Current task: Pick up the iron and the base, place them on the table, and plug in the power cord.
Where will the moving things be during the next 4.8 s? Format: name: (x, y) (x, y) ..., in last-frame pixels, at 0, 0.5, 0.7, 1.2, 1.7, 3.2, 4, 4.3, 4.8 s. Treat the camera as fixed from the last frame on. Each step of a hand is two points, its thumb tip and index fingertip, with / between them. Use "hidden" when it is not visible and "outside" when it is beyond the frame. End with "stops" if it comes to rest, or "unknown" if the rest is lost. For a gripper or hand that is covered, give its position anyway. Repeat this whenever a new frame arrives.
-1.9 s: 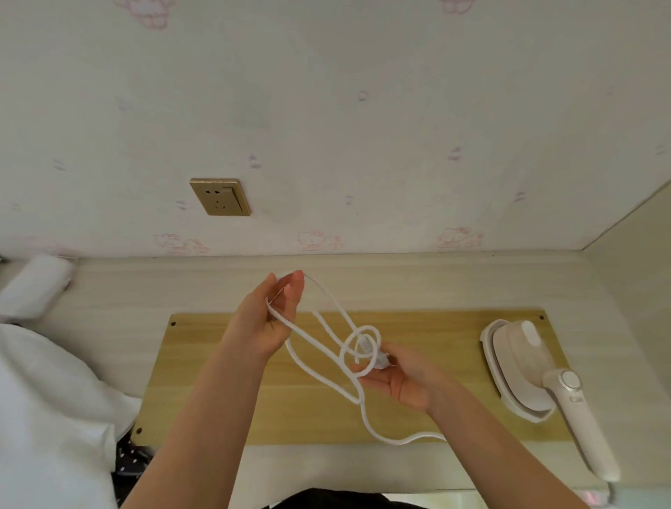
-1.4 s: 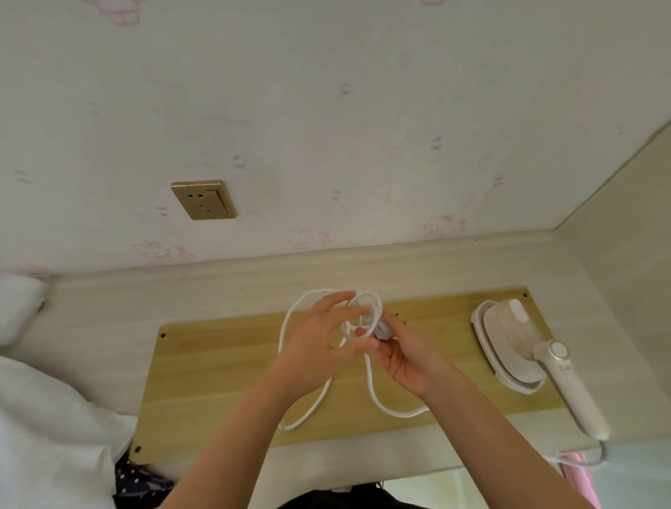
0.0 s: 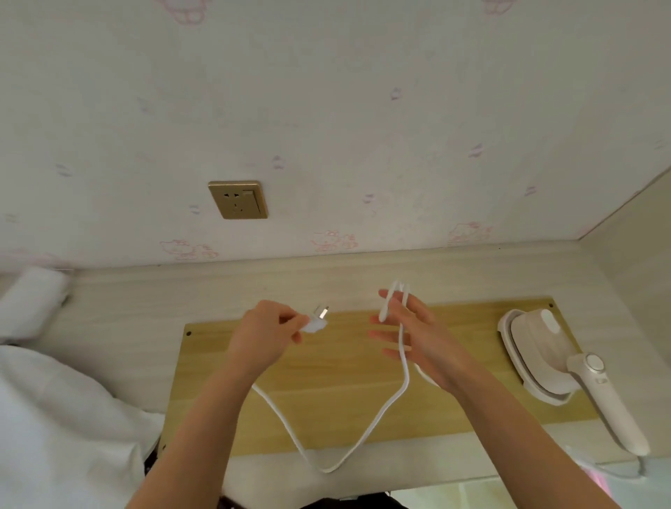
white power plug with cord: (312, 323) (249, 235) (236, 215) stops
left hand: (304, 314)/(304, 333) (232, 246)/(241, 242) (229, 233)/(229, 226) (232, 234)/(237, 237) (238, 229)/(245, 227) (227, 224)/(229, 210) (259, 277)/(257, 270) (311, 333)/(309, 316) (359, 487)/(364, 455)
right hand: (386, 301)/(377, 292) (331, 284)/(330, 285) (271, 242)/(266, 237) (244, 223)/(242, 213) (240, 217)/(242, 205) (240, 216)/(239, 209) (296, 270)/(296, 255) (358, 324)/(352, 299) (421, 502)/(426, 461)

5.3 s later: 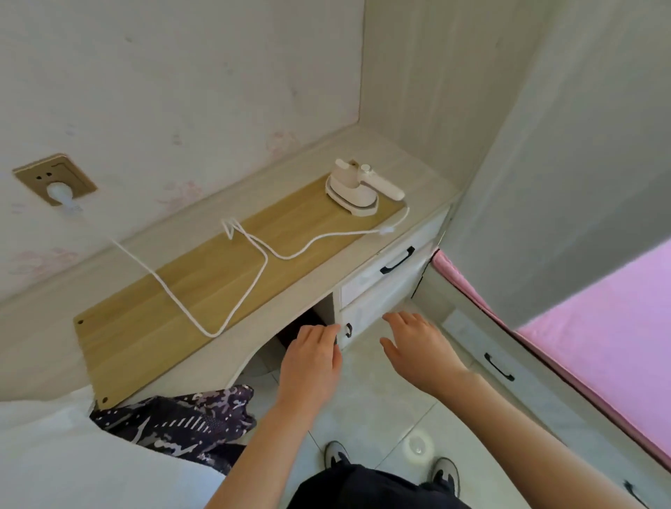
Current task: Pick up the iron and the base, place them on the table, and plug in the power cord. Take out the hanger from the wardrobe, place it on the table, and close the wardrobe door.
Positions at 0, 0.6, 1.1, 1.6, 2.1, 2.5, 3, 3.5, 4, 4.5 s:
left hand: (336, 348)/(338, 328) (580, 394)/(579, 371) outside outside outside (658, 185)/(647, 167) (634, 75)/(621, 58) outside outside outside
right hand: (382, 335)/(384, 316) (626, 414)/(625, 382) outside outside outside outside (670, 65)/(657, 44) outside outside outside

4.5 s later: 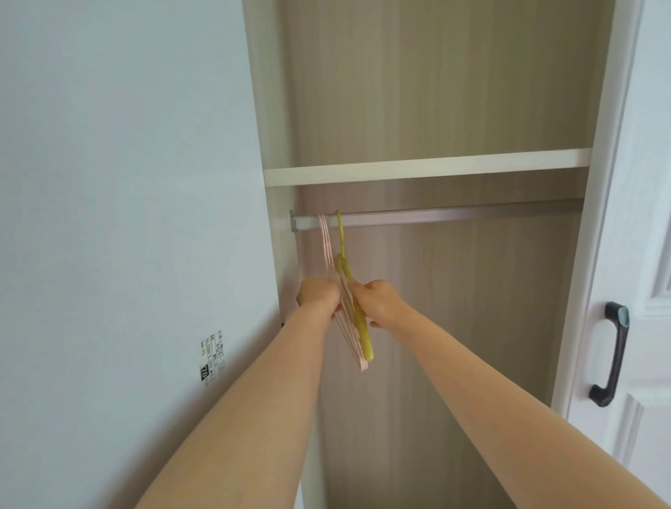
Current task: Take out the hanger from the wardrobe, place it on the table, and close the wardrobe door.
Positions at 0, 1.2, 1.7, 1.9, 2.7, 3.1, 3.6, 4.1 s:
bunch of pink and yellow hangers: (349, 294) (371, 277) (404, 342) (414, 404) outside outside hidden hidden
left hand: (332, 286)/(338, 287) (361, 269)/(365, 268) (397, 348)/(406, 349) (415, 467)/(428, 468) outside unknown
right hand: (348, 282)/(353, 303) (390, 281)/(389, 287) (448, 367)/(443, 387) (483, 465)/(471, 483) unknown

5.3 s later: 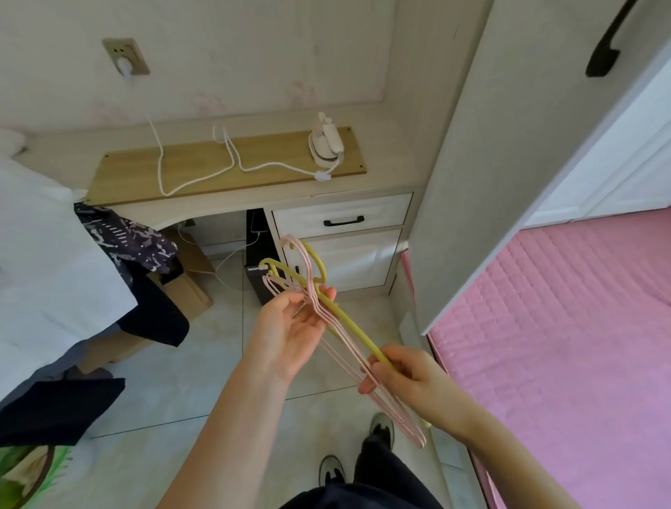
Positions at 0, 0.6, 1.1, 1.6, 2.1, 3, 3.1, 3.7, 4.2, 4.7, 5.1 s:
bunch of pink and yellow hangers: (333, 320) (372, 230) (392, 171) (384, 132) (386, 118) (386, 125) (388, 135) (387, 144) (386, 143) stops
left hand: (309, 297)/(324, 286) (356, 194)/(367, 188) (366, 133)/(382, 107) (397, 66)/(398, 68) (385, 57)/(391, 67) (360, 110)/(363, 111) (355, 108)/(352, 110) (358, 147)/(360, 127) (356, 150)/(357, 127) stops
right hand: (373, 364)/(364, 378) (375, 221)/(364, 231) (392, 165)/(384, 172) (379, 133)/(372, 141) (380, 132)/(376, 133) (388, 142)/(387, 149) (387, 144)/(387, 150) (381, 150)/(381, 157) (382, 146)/(382, 151) (379, 147)/(379, 153) (379, 146)/(384, 150)

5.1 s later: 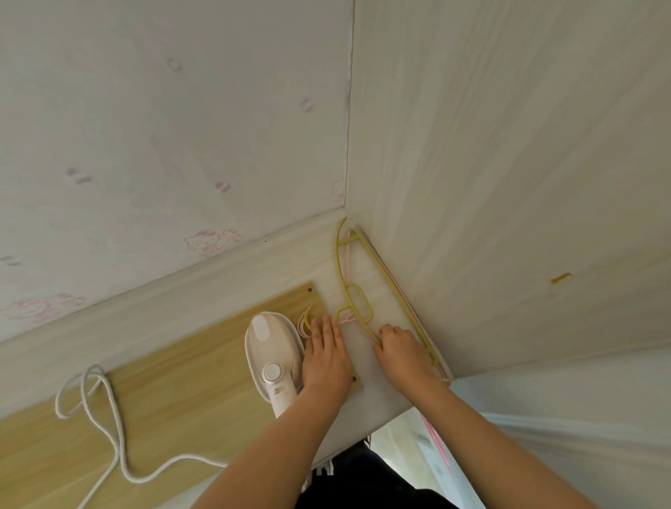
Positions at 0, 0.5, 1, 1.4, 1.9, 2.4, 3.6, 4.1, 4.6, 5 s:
bunch of pink and yellow hangers: (373, 300) (379, 322) stops
white wardrobe door with black handle: (587, 420) (587, 420) (587, 420) (587, 420) (587, 420) outside outside outside (639, 106) (555, 96)
left hand: (338, 355)/(329, 314) (357, 384)/(363, 341) (412, 487)/(417, 450) outside outside unknown
right hand: (374, 338)/(381, 333) (395, 388)/(402, 365) outside/(472, 498) outside outside unknown

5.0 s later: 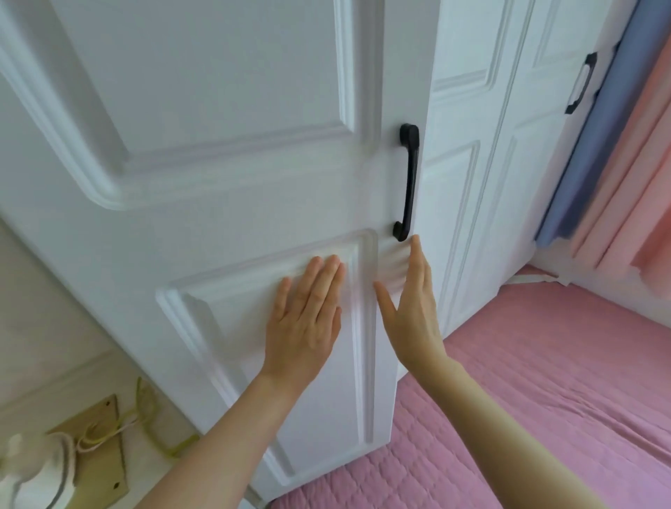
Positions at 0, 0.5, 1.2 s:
white wardrobe door with black handle: (241, 226) (223, 218) (211, 218)
left hand: (331, 300)/(332, 263) (320, 279)/(317, 245) (311, 272)/(312, 238)
right hand: (376, 281)/(414, 236) (341, 276)/(371, 230) (331, 268)/(361, 222)

